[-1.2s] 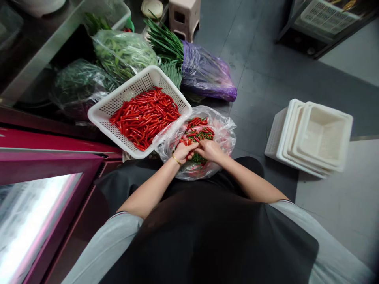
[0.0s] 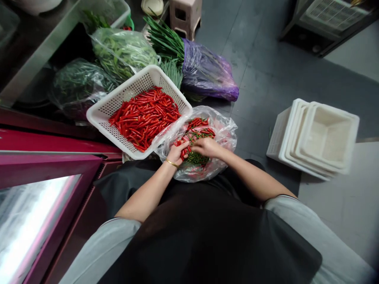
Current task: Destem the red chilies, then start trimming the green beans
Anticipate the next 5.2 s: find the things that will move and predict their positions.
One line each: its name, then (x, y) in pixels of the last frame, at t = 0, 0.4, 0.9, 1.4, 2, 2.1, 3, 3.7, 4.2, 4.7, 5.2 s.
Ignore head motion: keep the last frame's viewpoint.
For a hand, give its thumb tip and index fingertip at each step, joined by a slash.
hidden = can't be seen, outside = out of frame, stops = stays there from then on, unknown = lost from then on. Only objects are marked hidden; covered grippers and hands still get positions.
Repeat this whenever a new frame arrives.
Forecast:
handful of red chilies: (182, 148) (179, 148) (180, 148) (178, 145) (187, 154) (189, 157) (183, 157) (184, 156) (187, 160) hidden hidden
left hand: (191, 142)/(187, 144) (187, 145)/(185, 144) (190, 144)/(187, 146) (189, 142)/(186, 144) (198, 152)/(197, 149) (198, 153)/(197, 149) (193, 154)/(191, 154) (192, 153)/(190, 155) (198, 163)/(196, 160) (129, 86)/(120, 86) (123, 136)/(121, 137)
right hand: (193, 143)/(195, 142) (195, 136)/(197, 136) (196, 137)/(196, 133) (210, 133)/(208, 133) (201, 156)/(202, 161) (199, 157)/(199, 164) (203, 149)/(203, 149) (199, 147)/(199, 147) (194, 152)/(198, 159) (206, 148)/(204, 146) (182, 101)/(189, 99)

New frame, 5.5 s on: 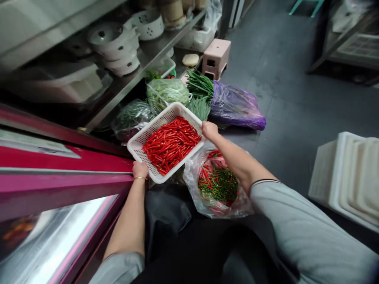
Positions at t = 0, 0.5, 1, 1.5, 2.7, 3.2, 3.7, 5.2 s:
clear plastic bag of chilies and stems: (218, 180) (225, 185) (261, 210) (252, 199) (257, 193) (267, 202) (242, 198) (233, 191)
left hand: (146, 161)/(141, 161) (193, 174)/(183, 166) (208, 179)/(208, 178) (211, 178)/(208, 171) (232, 157)/(228, 158) (224, 187)/(231, 178) (194, 174)/(185, 160) (239, 244)/(241, 243)

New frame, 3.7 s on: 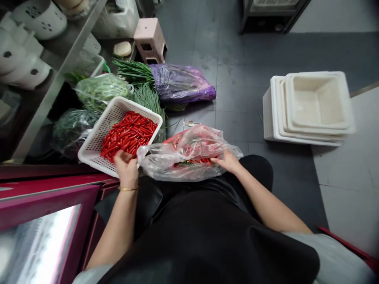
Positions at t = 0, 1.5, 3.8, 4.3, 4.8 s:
clear plastic bag of chilies and stems: (191, 155) (188, 153) (183, 152) stops
left hand: (140, 153)/(129, 144) (201, 191)/(206, 190) unknown
right hand: (211, 157)/(218, 146) (209, 146)/(207, 141) (191, 155)/(193, 159) (196, 149)/(198, 150) (189, 155)/(192, 152)

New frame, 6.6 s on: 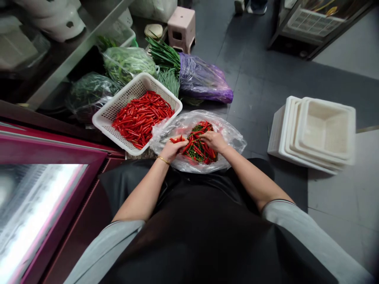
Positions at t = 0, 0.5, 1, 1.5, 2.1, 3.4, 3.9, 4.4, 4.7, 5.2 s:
handful of red chilies: (177, 140) (195, 148) (193, 155) (177, 152) (192, 145) (187, 146) hidden hidden hidden hidden
left hand: (189, 143)/(188, 142) (207, 153)/(196, 154) (201, 160)/(195, 161) (187, 151)/(186, 153) (201, 151)/(194, 150) (189, 156)/(189, 152) (145, 110)/(133, 106) unknown
right hand: (201, 139)/(199, 139) (202, 143)/(206, 147) (198, 151)/(207, 155) (201, 138)/(202, 142) (199, 143)/(200, 150) (200, 138)/(204, 134) (194, 148)/(195, 147) (211, 141)/(211, 143) (208, 138)/(207, 140) (204, 149)/(206, 150)

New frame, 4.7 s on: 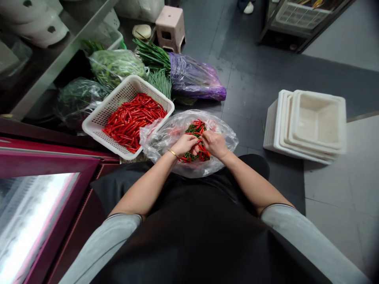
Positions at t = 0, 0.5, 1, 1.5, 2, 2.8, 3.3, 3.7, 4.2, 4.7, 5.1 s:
handful of red chilies: hidden hidden (194, 165) (198, 155) (194, 150) (188, 142) (171, 136) (188, 146) (170, 139) (183, 143) (186, 154)
left hand: (199, 141)/(199, 146) (194, 152)/(195, 149) (199, 170)/(192, 172) (203, 154)/(200, 159) (195, 142)/(198, 139) (197, 146)/(192, 145) (181, 141)/(181, 140) (195, 152)/(191, 153) (176, 143)/(176, 145) (194, 141)/(192, 147) (194, 160)/(188, 162)
right hand: (201, 137)/(201, 138) (198, 147)/(201, 149) (198, 166)/(203, 169) (202, 139)/(201, 147) (207, 138)/(208, 139) (197, 138)/(198, 140) (192, 139)/(193, 140) (193, 145)/(199, 149) (196, 134)/(197, 132) (191, 151)/(191, 152) (191, 149)/(198, 155)

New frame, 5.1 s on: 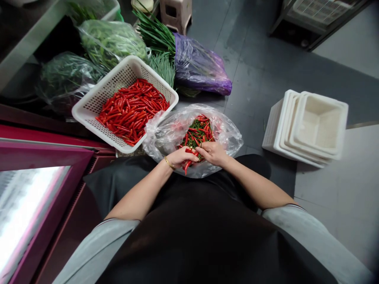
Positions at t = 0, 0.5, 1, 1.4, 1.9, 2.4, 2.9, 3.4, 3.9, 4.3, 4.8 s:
handful of red chilies: (190, 153) (179, 138) (183, 142) (191, 143) (189, 139) (179, 137) (183, 137) (192, 143) (188, 143) (146, 108) hidden
left hand: (199, 161)/(192, 162) (189, 142)/(188, 142) (193, 146)/(191, 149) (201, 145)/(192, 148) (200, 143)/(191, 148) (192, 142)/(187, 142) (192, 144)/(190, 141) (197, 150)/(198, 145) (197, 152)/(193, 149) (161, 119)/(156, 113) (184, 125)/(179, 128)
right hand: (196, 148)/(202, 154) (203, 128)/(203, 128) (202, 146)/(207, 144) (198, 151)/(201, 154) (198, 133)/(204, 135) (201, 141)/(202, 142) (196, 145)/(200, 143) (199, 148)/(204, 152) (195, 144)/(202, 151) (198, 148)/(202, 148) (196, 129)/(197, 128)

